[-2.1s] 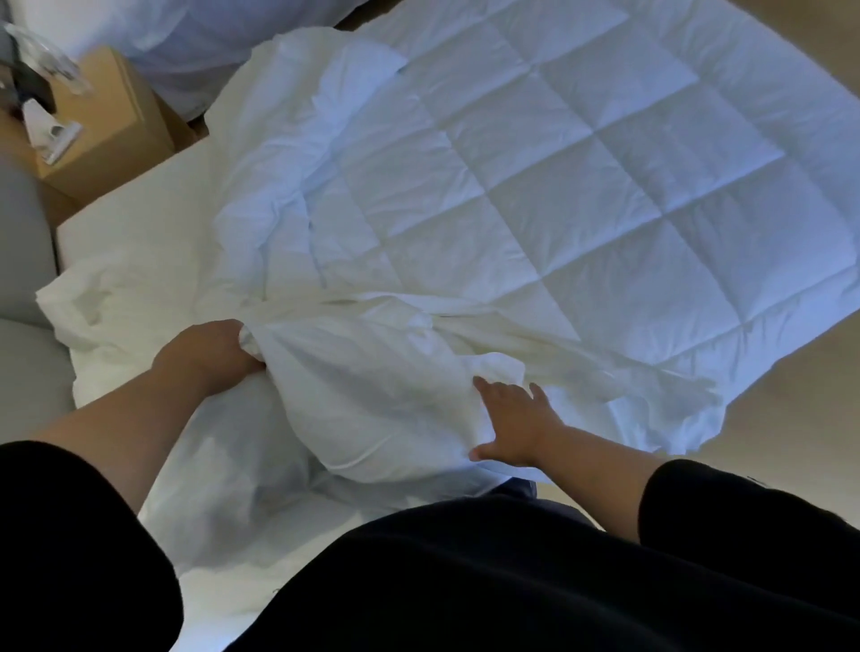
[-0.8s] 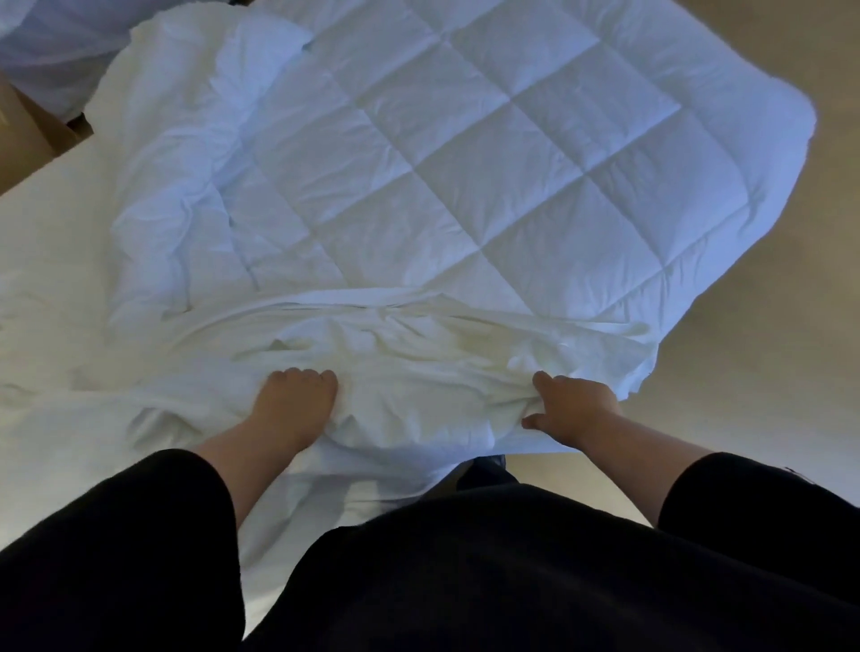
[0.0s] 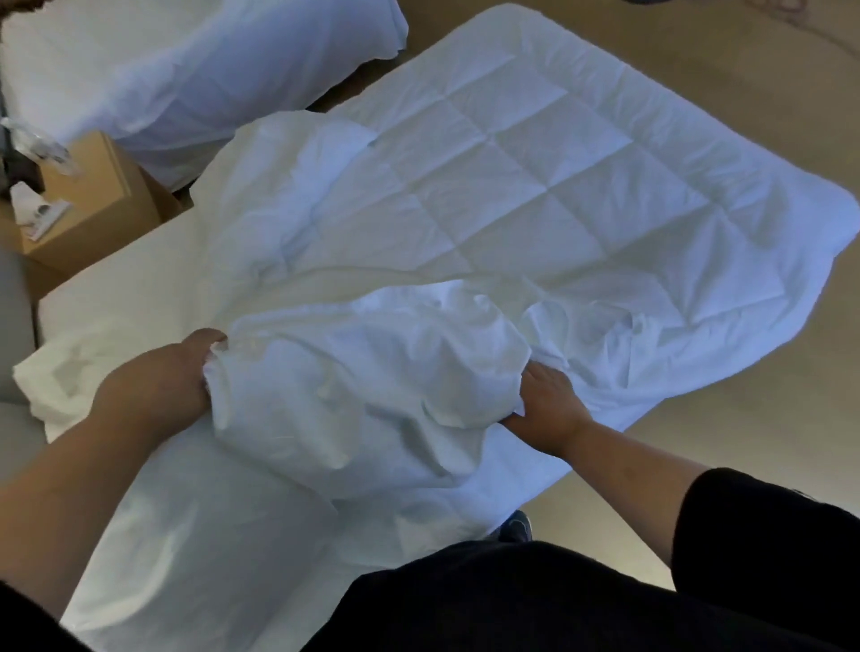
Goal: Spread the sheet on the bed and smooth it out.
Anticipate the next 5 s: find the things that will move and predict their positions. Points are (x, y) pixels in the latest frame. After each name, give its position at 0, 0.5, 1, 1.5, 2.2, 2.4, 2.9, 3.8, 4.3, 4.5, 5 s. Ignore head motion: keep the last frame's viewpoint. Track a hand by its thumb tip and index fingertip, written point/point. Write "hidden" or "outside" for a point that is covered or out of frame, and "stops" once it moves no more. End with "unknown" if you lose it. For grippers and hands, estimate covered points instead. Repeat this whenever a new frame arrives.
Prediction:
white duvet cover sheet: (309, 417) (272, 414) (246, 421) (284, 417) (273, 416) (238, 398) (245, 367) (370, 355) (407, 357) (407, 357) (450, 362)
left hand: (217, 372)/(216, 346) (204, 386)/(206, 366) (212, 421)/(231, 389) (260, 366)/(270, 364) (262, 358)/(245, 363) (281, 383)/(259, 402) (387, 329)/(378, 305) (385, 308)/(358, 313) (366, 334)/(339, 328) (345, 343)/(327, 338) (458, 355)/(436, 320)
right hand: (497, 410)/(501, 373) (477, 316)/(483, 290) (402, 370)/(403, 370) (437, 447)/(446, 375) (419, 314)/(418, 301) (401, 287)/(398, 271) (415, 326)/(401, 321) (529, 318)/(517, 310) (637, 319)/(639, 321) (686, 330)/(702, 331) (617, 346)/(614, 316)

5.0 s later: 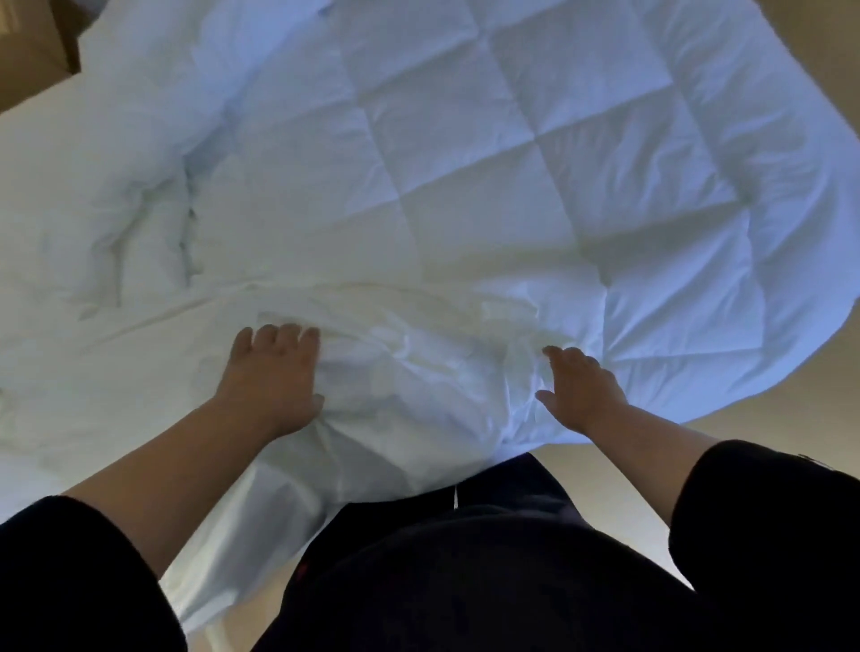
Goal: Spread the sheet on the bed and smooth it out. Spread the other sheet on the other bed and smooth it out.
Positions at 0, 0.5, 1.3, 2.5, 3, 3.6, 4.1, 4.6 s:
white duvet cover sheet: (309, 397) (311, 378) (308, 420) hidden hidden hidden hidden hidden
left hand: (320, 390)/(307, 334) (356, 384)/(355, 369) (388, 457)/(383, 419) outside outside outside outside outside
right hand: (537, 390)/(549, 348) (509, 402)/(501, 376) (603, 439)/(603, 386) outside outside outside outside outside

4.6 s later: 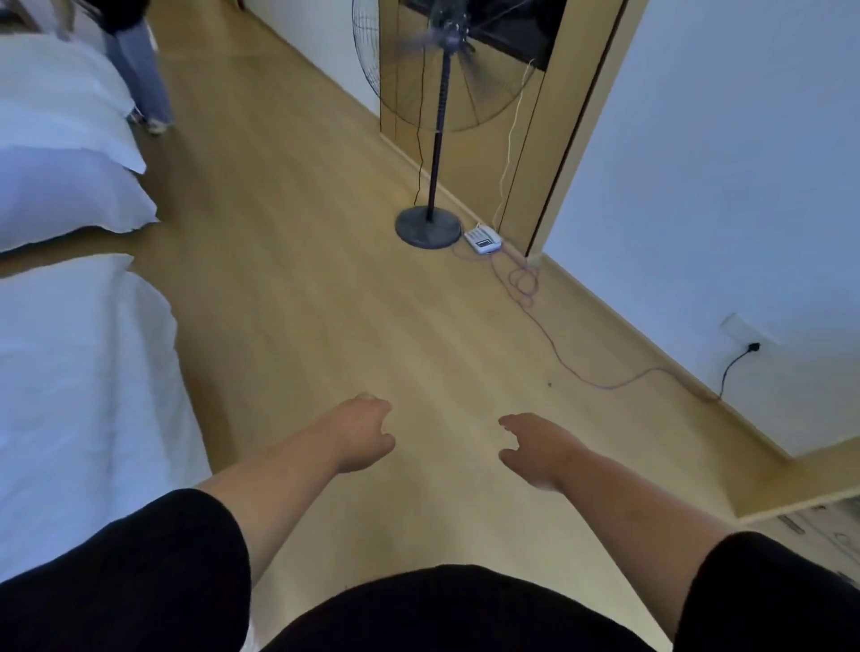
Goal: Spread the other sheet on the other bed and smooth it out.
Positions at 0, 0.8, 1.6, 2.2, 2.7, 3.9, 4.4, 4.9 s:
left hand: (393, 433)/(385, 401) (259, 236)/(241, 232) (128, 171)/(121, 178) (42, 154)/(34, 164) outside outside outside outside
right hand: (501, 447)/(502, 413) (339, 207)/(329, 201) (195, 151)/(186, 150) (80, 114)/(63, 120) outside outside outside outside

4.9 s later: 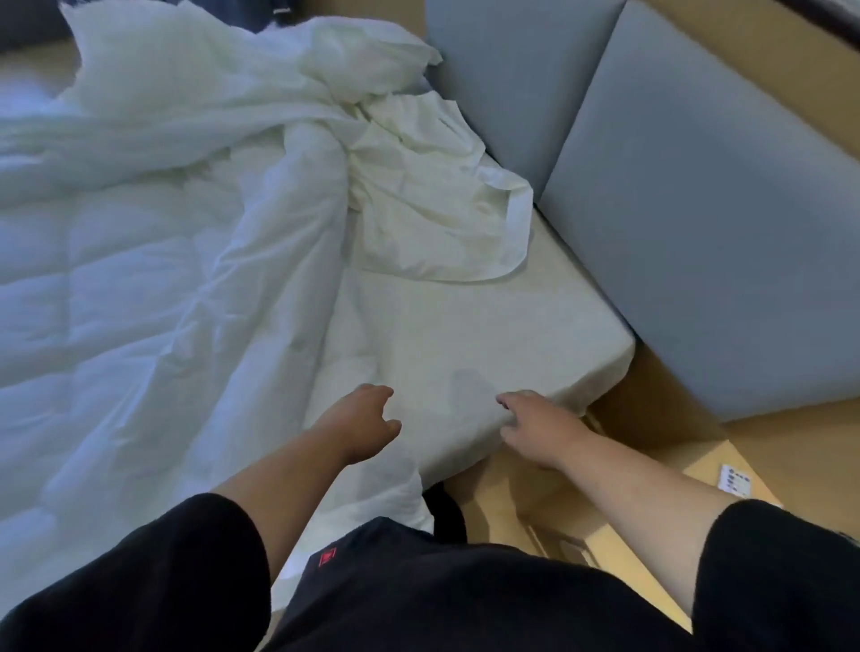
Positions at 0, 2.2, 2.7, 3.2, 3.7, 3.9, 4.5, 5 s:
white duvet cover sheet: (322, 114) (377, 187) (385, 225) (388, 210) (373, 200) (349, 183) (332, 172) (306, 202)
left hand: (394, 419)/(387, 385) (423, 284)/(421, 294) (387, 249)/(376, 239) (374, 218)/(376, 222) (367, 233)/(364, 249) (363, 210)/(358, 239) (329, 320)/(346, 306) (261, 410)/(278, 371)
right hand: (506, 421)/(495, 392) (468, 288)/(475, 265) (456, 216)/(458, 211) (461, 208)/(461, 221) (461, 214)/(460, 209) (454, 205)/(449, 210) (305, 297)/(310, 312) (244, 349)/(244, 374)

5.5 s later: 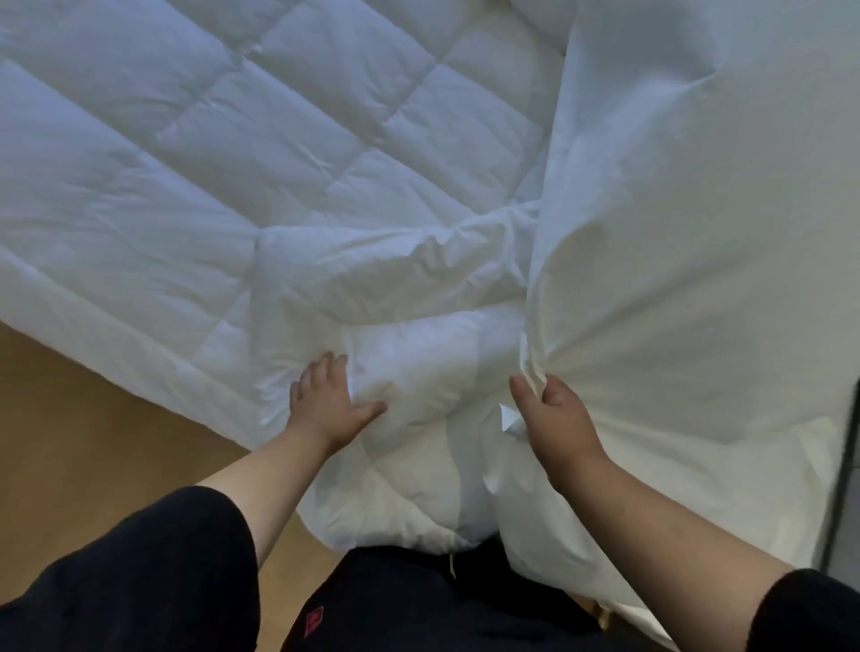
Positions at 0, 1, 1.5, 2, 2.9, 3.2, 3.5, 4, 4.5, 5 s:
white duvet cover sheet: (685, 296) outside outside outside outside outside outside outside outside outside
white quilted duvet: (296, 215) (640, 120) stops
left hand: (381, 401)/(340, 356) (808, 516)/(801, 519) (801, 556)/(797, 567) (815, 528)/(792, 526) (737, 527)/(713, 498) (668, 538)/(712, 540) (773, 610)/(741, 561) (804, 531)/(798, 519) (851, 502)/outside (704, 557)/(708, 517)
right hand: (512, 375)/(504, 385) outside outside (799, 615)/outside (725, 604)/(714, 611) (730, 623)/(741, 600) (780, 624)/(819, 631) (751, 615)/(752, 607) (803, 650)/(838, 598) outside/(844, 636)

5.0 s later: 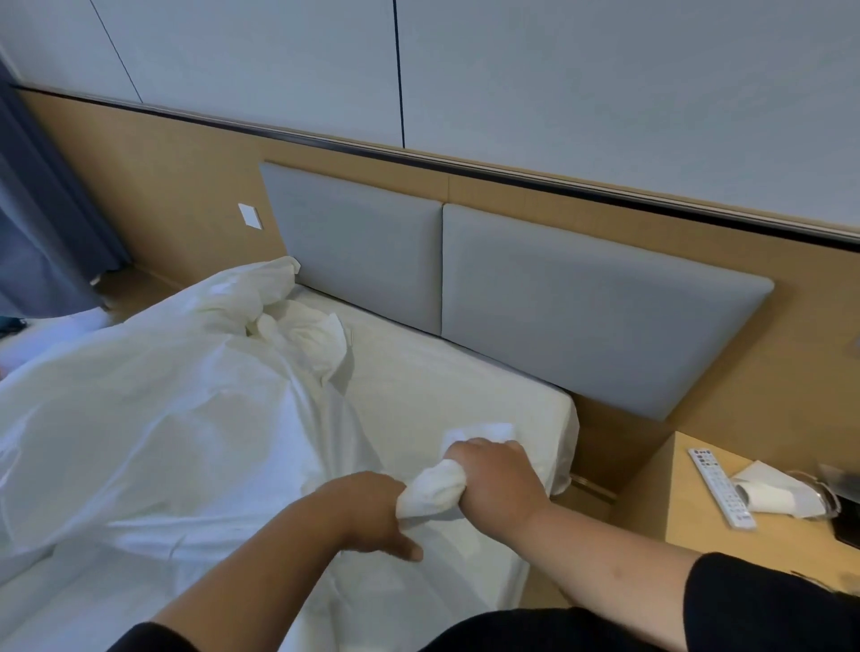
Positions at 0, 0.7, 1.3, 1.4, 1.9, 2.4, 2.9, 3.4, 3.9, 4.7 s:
white duvet cover sheet: (215, 423) (228, 421) (233, 418) (219, 413) (195, 441) (227, 433) (207, 444) (226, 424) (238, 425) (307, 371)
left hand: (415, 545)/(404, 522) (389, 487)/(394, 477) (341, 455)/(334, 452) (352, 456)/(342, 457) (370, 561)/(365, 511) (417, 526)/(400, 518) (391, 593)/(372, 528) (436, 538)/(410, 509) (395, 516)/(389, 494) (412, 445)/(406, 439)
right hand: (462, 481)/(448, 476) (452, 512)/(452, 518) (467, 528)/(469, 506) (455, 544)/(454, 477) (455, 566)/(466, 562) (493, 572)/(508, 551) (443, 549)/(443, 554) (483, 516)/(444, 498) (431, 470)/(434, 506) (460, 305)/(455, 301)

